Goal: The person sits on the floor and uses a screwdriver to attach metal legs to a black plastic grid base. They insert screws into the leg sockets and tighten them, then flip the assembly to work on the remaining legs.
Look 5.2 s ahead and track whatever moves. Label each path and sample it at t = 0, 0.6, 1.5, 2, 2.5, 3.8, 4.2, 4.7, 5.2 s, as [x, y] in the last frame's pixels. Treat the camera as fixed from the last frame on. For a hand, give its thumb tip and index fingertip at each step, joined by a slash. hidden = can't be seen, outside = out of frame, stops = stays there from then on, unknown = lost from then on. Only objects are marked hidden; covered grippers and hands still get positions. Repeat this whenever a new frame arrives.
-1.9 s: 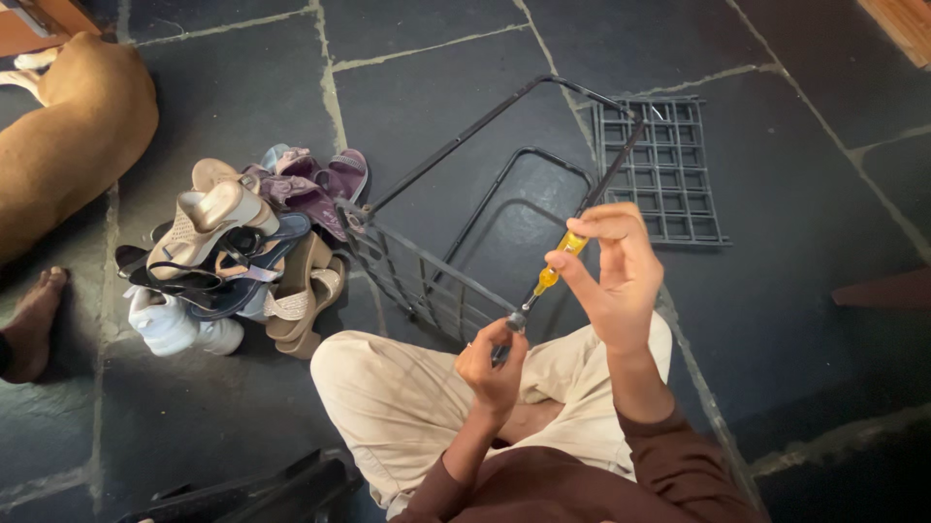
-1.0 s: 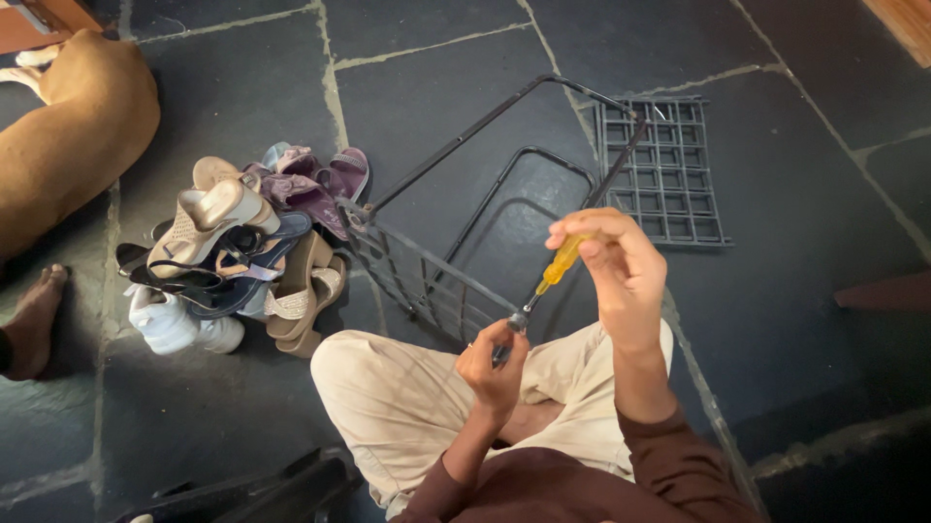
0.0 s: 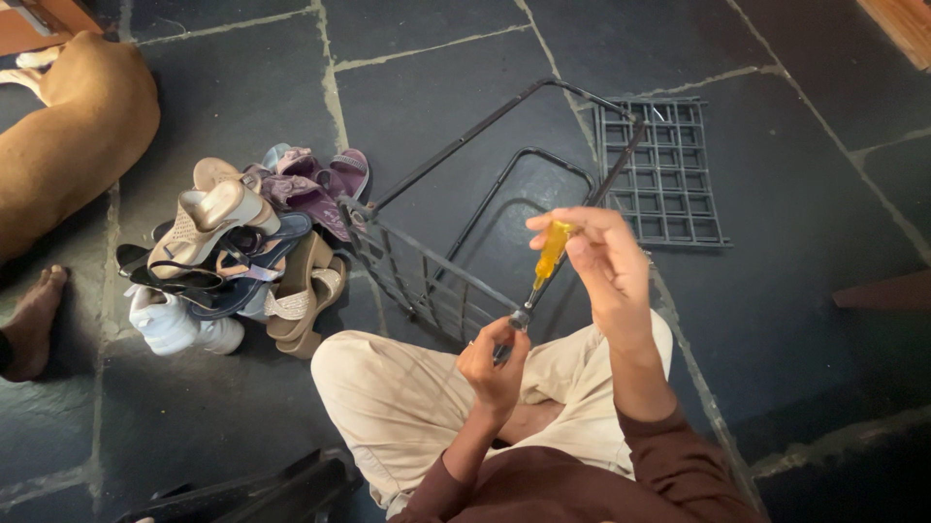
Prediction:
right hand: [572, 241]/[562, 213] [572, 242]/[572, 209] [563, 243]/[560, 214] [562, 250]/[568, 224] [570, 240]/[572, 231] [551, 251]/[576, 219] [570, 240]/[558, 225] [558, 242]/[562, 221] [552, 238]/[567, 215]

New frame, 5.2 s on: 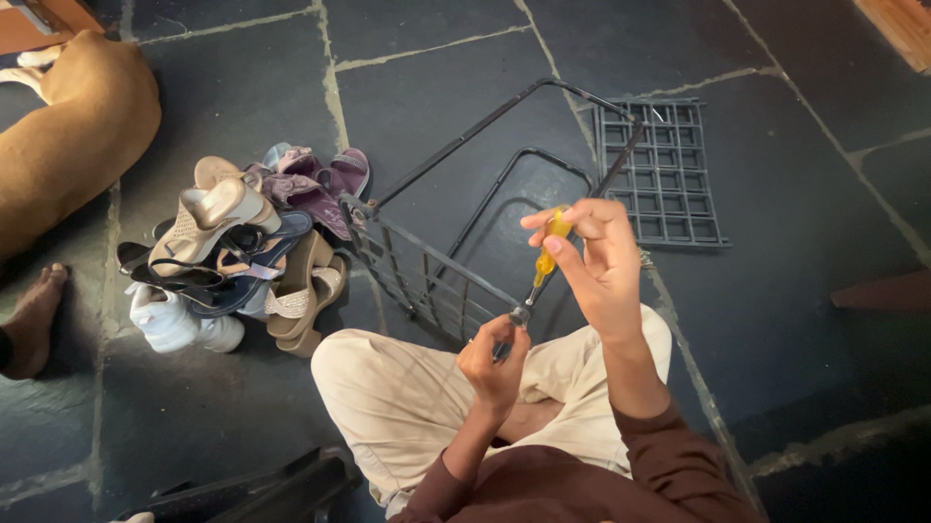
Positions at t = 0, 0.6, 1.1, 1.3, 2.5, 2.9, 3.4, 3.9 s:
yellow-handled screwdriver: [547, 257] [545, 262] [547, 259] [549, 258] [554, 257] [560, 255] [588, 235] [600, 270]
left hand: [521, 324]/[510, 320] [520, 324]/[511, 320] [519, 323]/[510, 318] [520, 323]/[511, 319] [524, 324]/[512, 320] [516, 331]/[512, 327] [511, 332]/[515, 332] [509, 340]/[508, 341]
right hand: [552, 237]/[567, 214] [557, 248]/[562, 223] [557, 247]/[559, 222] [575, 238]/[565, 211] [557, 236]/[569, 213] [576, 231]/[572, 206] [607, 215]/[615, 199] [558, 265]/[555, 251]

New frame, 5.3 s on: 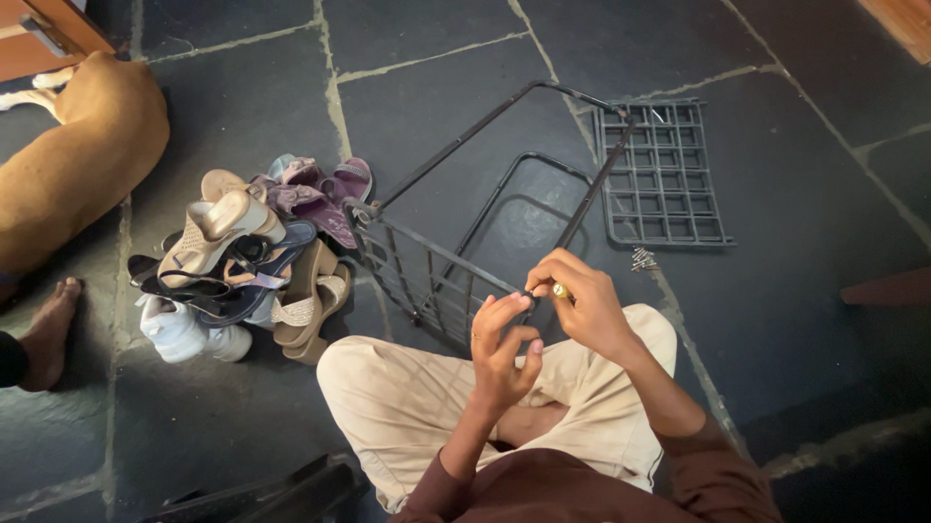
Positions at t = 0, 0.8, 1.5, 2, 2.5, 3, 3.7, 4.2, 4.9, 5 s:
yellow-handled screwdriver: [560, 291] [584, 354] [677, 278] [673, 281] [654, 273] [569, 313] [697, 248] [684, 291] [549, 334] [537, 340]
black grid rack with metal legs: [444, 280] [441, 279] [454, 261] [461, 264] [438, 270] [427, 270] [431, 266] [445, 267] stops
small silver screw: [529, 292] [530, 299] [530, 299] [530, 299] [530, 299] [518, 307] [643, 228] hidden hidden hidden
left hand: [536, 340]/[534, 336] [537, 339]/[530, 338] [520, 319]/[509, 304] [517, 312]/[529, 316] [524, 316]/[526, 317] [522, 315]/[519, 318] [511, 313]/[514, 318] [509, 314]/[519, 313] [495, 303]/[509, 296] [473, 296]/[475, 294]
right hand: [548, 287]/[534, 281] [549, 344]/[539, 330] [657, 264]/[667, 261] [648, 275]/[676, 268] [630, 259]/[630, 257] [529, 316]/[520, 300] [659, 224]/[663, 221] [656, 265]/[669, 269] [530, 342]/[528, 326] [514, 353]/[510, 338]

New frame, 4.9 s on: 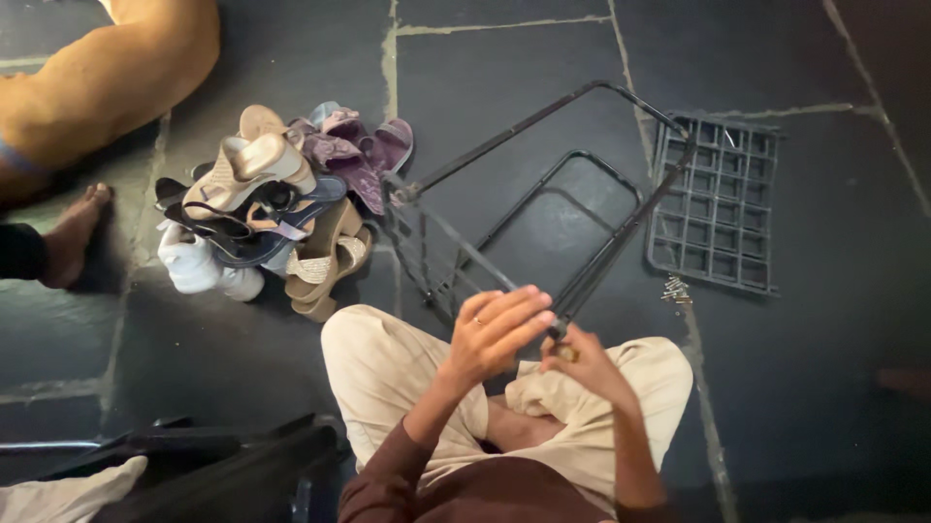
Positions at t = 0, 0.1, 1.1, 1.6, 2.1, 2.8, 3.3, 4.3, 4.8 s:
yellow-handled screwdriver: [566, 352] [552, 356] [621, 271] [724, 160] [663, 86] [668, 202] [658, 239] [591, 331] [604, 344]
black grid rack with metal legs: [473, 273] [473, 271] [478, 249] [576, 190] [550, 113] [507, 31] [501, 27] [408, 170] [530, 136]
left hand: [520, 317]/[536, 315] [499, 306]/[502, 306] [402, 235]/[407, 240] [412, 140]/[436, 151] [422, 38]/[444, 56] [384, 46]/[426, 50] [446, 222]/[469, 193] [531, 275]/[538, 249] [481, 212]/[468, 203]
right hand: [545, 355]/[546, 338] [526, 363]/[525, 347] [598, 242]/[596, 247] [773, 52]/[742, 90] outside/[653, 5] [684, 162]/[645, 164] [630, 220]/[640, 199] [569, 332]/[580, 306] [579, 335]/[583, 332]

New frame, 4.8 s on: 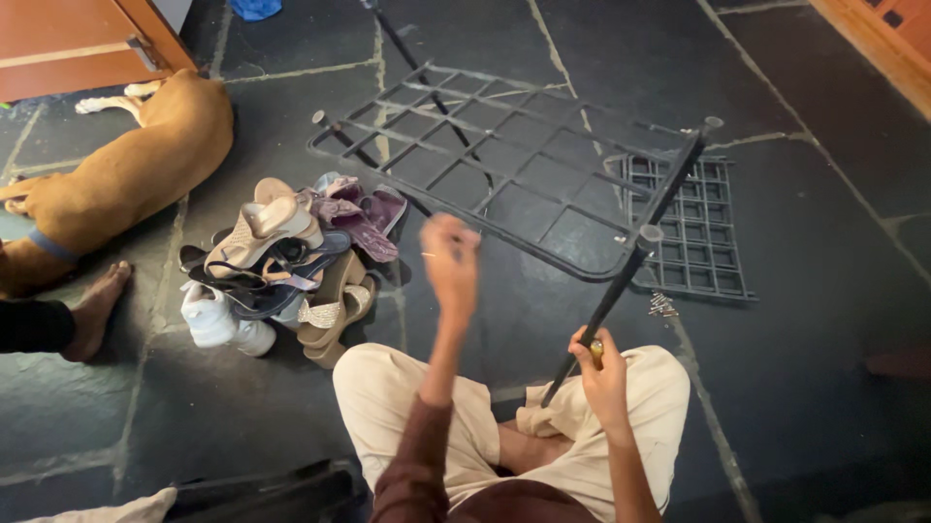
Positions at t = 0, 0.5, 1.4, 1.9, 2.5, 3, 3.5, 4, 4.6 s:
yellow-handled screwdriver: [596, 350] [607, 353] [596, 340] [615, 344] [602, 341] [634, 347] [676, 345] [697, 311] [693, 294]
black grid rack with metal legs: [502, 163] [520, 148] [459, 173] [474, 179] [447, 174] [445, 171] [445, 171] [447, 165] [452, 156]
left hand: [472, 240]/[459, 233] [375, 167]/[379, 159] [327, 232]/[322, 217] [317, 250]/[310, 236] [319, 253]/[298, 235] [308, 253]/[279, 238] [611, 312]/[579, 259] [608, 293]/[586, 251] [603, 291]/[588, 252]
right hand: [573, 344]/[576, 342] [586, 340]/[590, 336] [576, 330]/[579, 325] [597, 330]/[600, 327] [585, 330]/[592, 315] [614, 333]/[624, 320] [700, 347]/[695, 340] [720, 327]/[728, 314] [725, 311]/[717, 294]

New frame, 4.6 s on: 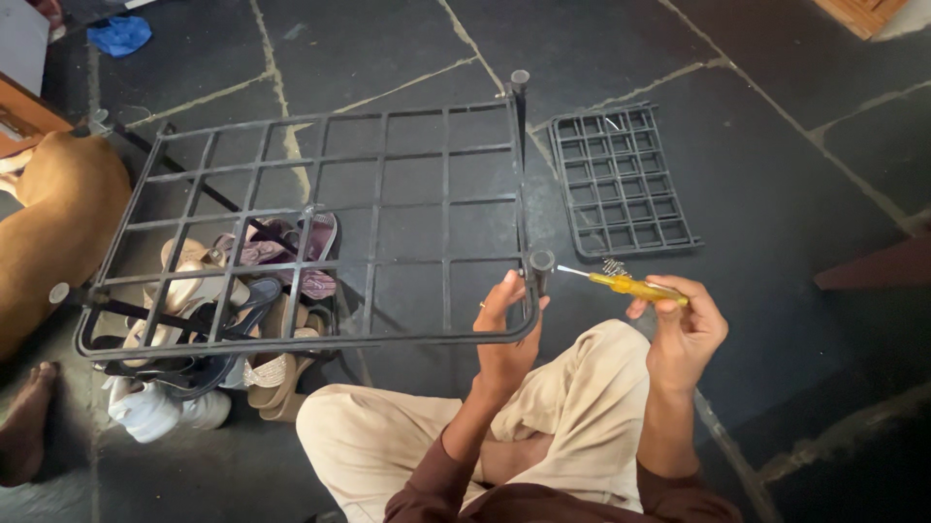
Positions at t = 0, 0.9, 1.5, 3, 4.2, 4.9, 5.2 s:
left hand: [540, 301]/[510, 271] [542, 300]/[520, 276] [541, 300]/[521, 275] [549, 303]/[526, 278] [550, 307]/[530, 282] [545, 303]/[523, 280] [544, 305]/[523, 279]
right hand: [662, 300]/[653, 279] [660, 269]/[653, 258] [663, 280]/[662, 265] [644, 288]/[639, 271] [632, 290]/[625, 270] [625, 294]/[624, 276] [623, 297]/[622, 260]

